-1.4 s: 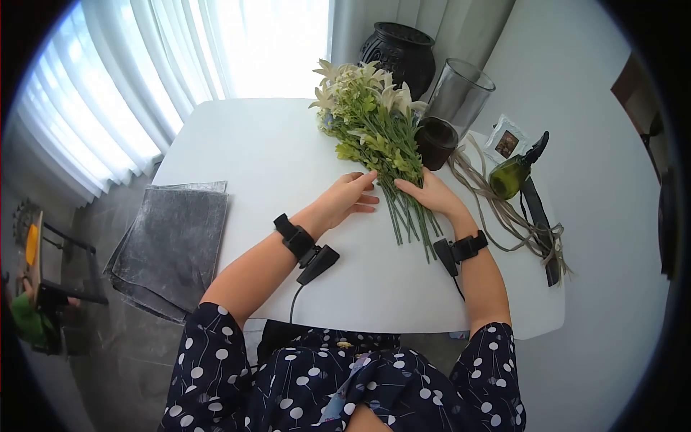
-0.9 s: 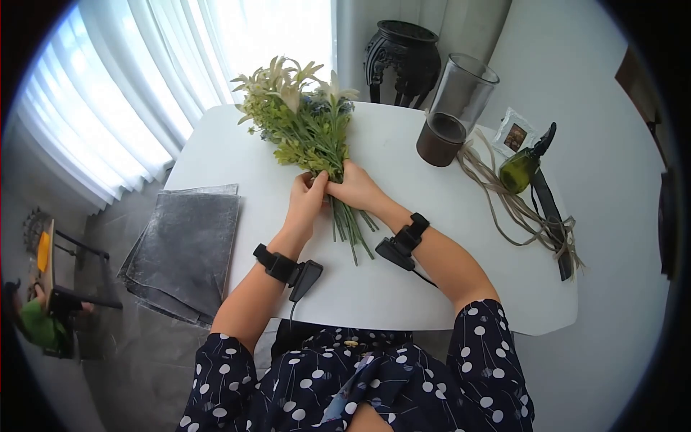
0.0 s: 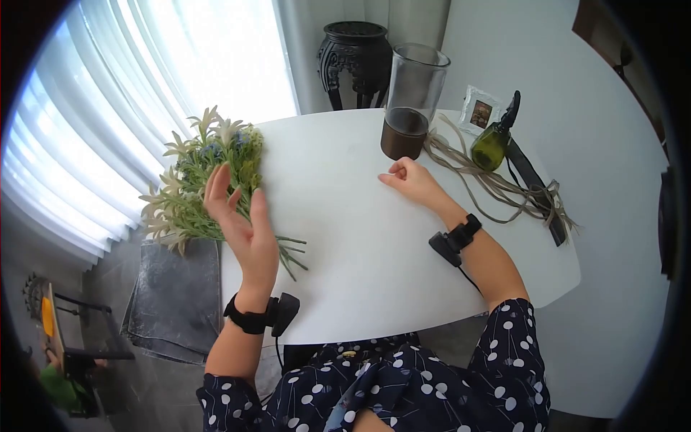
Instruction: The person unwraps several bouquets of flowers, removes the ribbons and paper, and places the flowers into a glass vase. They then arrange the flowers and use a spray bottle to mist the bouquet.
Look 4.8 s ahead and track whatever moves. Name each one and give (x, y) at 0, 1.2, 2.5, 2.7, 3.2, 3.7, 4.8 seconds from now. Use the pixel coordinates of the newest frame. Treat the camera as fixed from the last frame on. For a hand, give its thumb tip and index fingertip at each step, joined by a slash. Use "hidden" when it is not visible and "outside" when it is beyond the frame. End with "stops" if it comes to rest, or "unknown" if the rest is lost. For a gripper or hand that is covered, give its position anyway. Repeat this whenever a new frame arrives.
glass vase with brown base: (411, 105) (383, 126) (367, 137) stops
cream lily stem: (181, 216) (181, 216) (181, 216) (181, 216) (181, 216) (185, 215) (164, 227)
left hand: (252, 192)/(221, 167) (357, 146)/(362, 149) (273, 230)/(262, 225) (278, 238)/(260, 234) (268, 239)/(248, 239) (266, 242)/(250, 247) (220, 261)/(215, 244)
right hand: (379, 180)/(393, 172) (376, 183)/(396, 147) (377, 227)/(382, 217) (373, 229)/(378, 219) (376, 229)/(378, 222) stops

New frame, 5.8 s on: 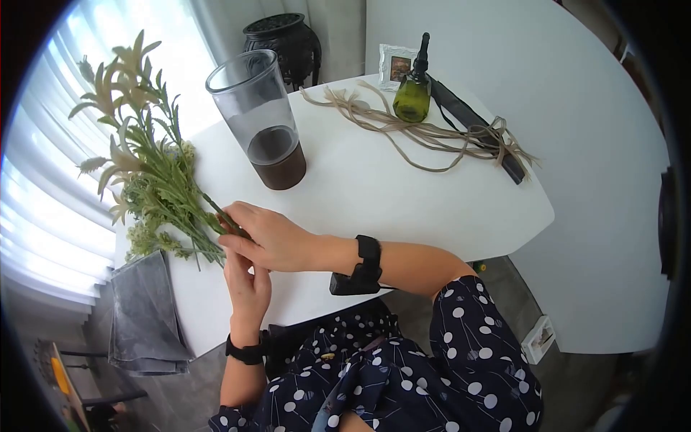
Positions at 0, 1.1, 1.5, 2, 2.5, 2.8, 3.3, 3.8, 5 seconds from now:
cream lily stem: (151, 151) outside outside outside (224, 41) (227, 45) (229, 47) (225, 43) (235, 53)
left hand: (257, 252)/(248, 230) (251, 157)/(246, 166) (209, 141)/(210, 126) (175, 132)/(174, 117) (204, 45)/(186, 35) (213, 52)/(214, 46) (201, 54)/(214, 51) (198, 57)/(212, 56) (164, 249)/(161, 239)
right hand: (224, 248)/(226, 226) (196, 69)/(218, 63) outside outside (222, 64)/(240, 51) (233, 74)/(243, 50) (236, 51)/(243, 38) (241, 56)/(243, 49) (212, 227)/(212, 222)

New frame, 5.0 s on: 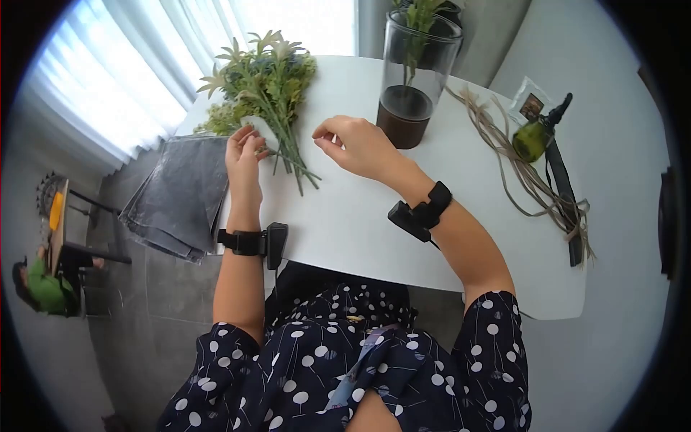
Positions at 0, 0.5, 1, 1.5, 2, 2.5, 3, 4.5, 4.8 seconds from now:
cream lily stem: (421, 19) (421, 19) (421, 19) (421, 19) (421, 19) (421, 19) (421, 19) outside outside
small white daisy stem: (229, 121) (229, 121) (229, 121) (236, 109) (228, 100) (295, 46) (561, 11) outside outside
cream lily stem: (265, 84) (265, 84) (280, 79) (289, 87) (286, 83) (264, 61) stops
left hand: (250, 136)/(250, 127) (256, 145)/(253, 138) (255, 145)/(258, 145) (264, 137)/(261, 132) (266, 135)/(260, 128) (327, 136)/(322, 117) outside outside outside
right hand: (321, 139)/(321, 137) (290, 151)/(305, 149) (314, 120)/(323, 129) (319, 130)/(329, 136) (316, 137)/(327, 141) (316, 92)/(331, 92) unknown

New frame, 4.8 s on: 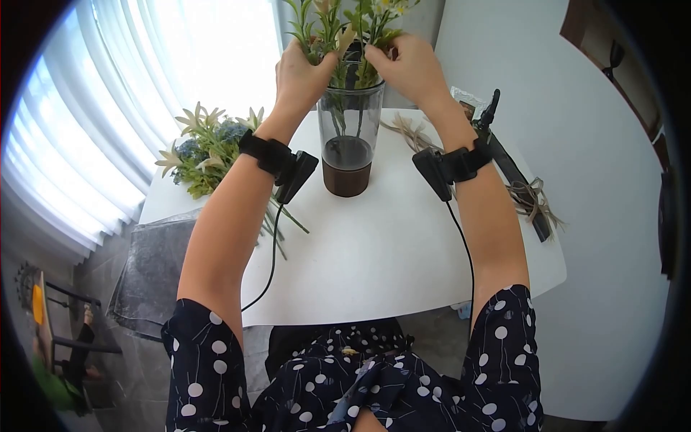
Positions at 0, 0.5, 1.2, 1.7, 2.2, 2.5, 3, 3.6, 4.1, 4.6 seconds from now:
cream lily stem: (208, 146) (208, 146) (208, 146) (222, 158) (204, 150) (205, 128) (196, 163) (179, 141) (190, 129) (232, 129)
left hand: (336, 52)/(315, 45) (341, 54)/(313, 42) (234, 179)/(230, 174) (254, 192)/(249, 187) (254, 189)/(251, 184) (256, 191)/(251, 185) (234, 177)/(239, 166) (236, 181)/(237, 159) (239, 178)/(242, 162) (275, 196)/(273, 179)
right hand: (368, 52)/(382, 56) (359, 67)/(371, 62) (288, 172)/(293, 163) (281, 196)/(283, 197) (281, 209)/(283, 204) (282, 210)/(284, 202) (280, 218)/(281, 211) (279, 221)/(282, 214) (281, 210)/(286, 207) (274, 196)/(285, 152)

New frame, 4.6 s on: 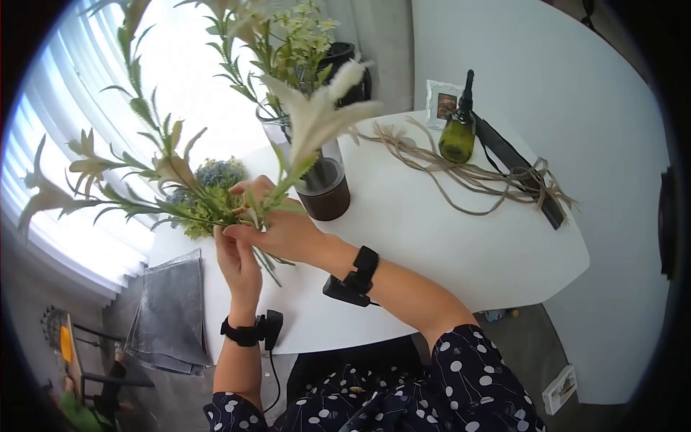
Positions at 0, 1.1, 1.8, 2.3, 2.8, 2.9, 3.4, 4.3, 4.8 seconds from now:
cream lily stem: (250, 49) (248, 49) (253, 36) (233, 48) (228, 48) (228, 48) (232, 50) (234, 61) (252, 64)
small white daisy stem: (297, 49) (301, 21) (280, 42) (265, 58) (261, 57) (261, 57) (260, 60) (267, 49) (284, 55)
cream lily stem: (194, 178) (350, 74) (370, 68) (356, 15) (302, 20) (305, 27) (304, 43) (311, 27) (308, 32)
left hand: (242, 235)/(239, 219) (287, 83)/(220, 56) (275, 73)/(228, 52) (273, 78)/(213, 56) (268, 79)/(211, 54) (269, 79)/(211, 54) (268, 79)/(210, 56) (268, 92)/(199, 97) (242, 209)/(236, 201)
right hand: (230, 238)/(237, 193) (333, 113)/(337, 114) (355, 98)/(361, 103) outside outside outside (286, 74)/(307, 69) (305, 92)/(327, 71) (264, 211)/(264, 196)

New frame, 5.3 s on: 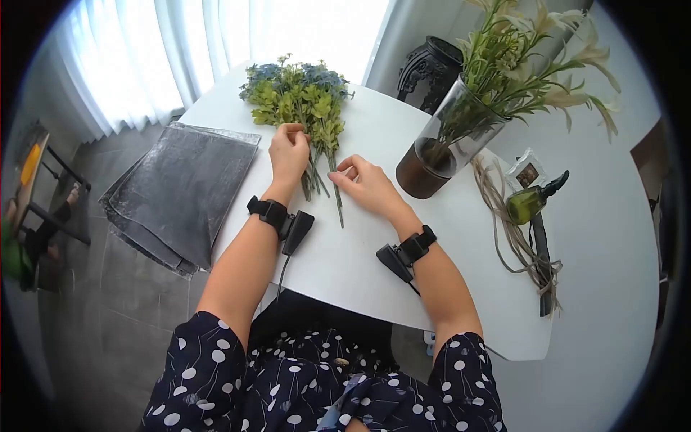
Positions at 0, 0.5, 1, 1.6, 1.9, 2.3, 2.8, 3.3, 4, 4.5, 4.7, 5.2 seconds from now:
cream lily stem: (488, 59) (488, 59) (488, 59) (488, 59) (503, 42) (497, 34) (496, 39) (497, 35) (482, 41) (495, 44) stops
blue daisy stem: (327, 124) (355, 97) (347, 79) (527, 119) (541, 126) (545, 130) (610, 127) (527, 58) (510, 74) (516, 81) stops
left hand: (300, 132)/(300, 128) (335, 137)/(333, 140) (357, 141)/(358, 140) (458, 88)/(427, 45) (513, 109)/(496, 24) (511, 86)/(484, 12) (507, 81)/(481, 5) (502, 73)/outside (486, 72)/(465, 20) (434, 78)/(409, 32) (357, 121)/(350, 111) (341, 145)/(327, 124)
right hand: (334, 178)/(344, 174) (355, 166)/(355, 164) (374, 144)/(376, 133) (487, 156)/(479, 157) (524, 169)/(517, 176) (533, 170)/(526, 164) (637, 134)/(627, 125) (515, 71)/(520, 71) (492, 101)/(500, 102) (510, 128)/(522, 134) (474, 147)/(482, 158) (343, 189)/(350, 188)

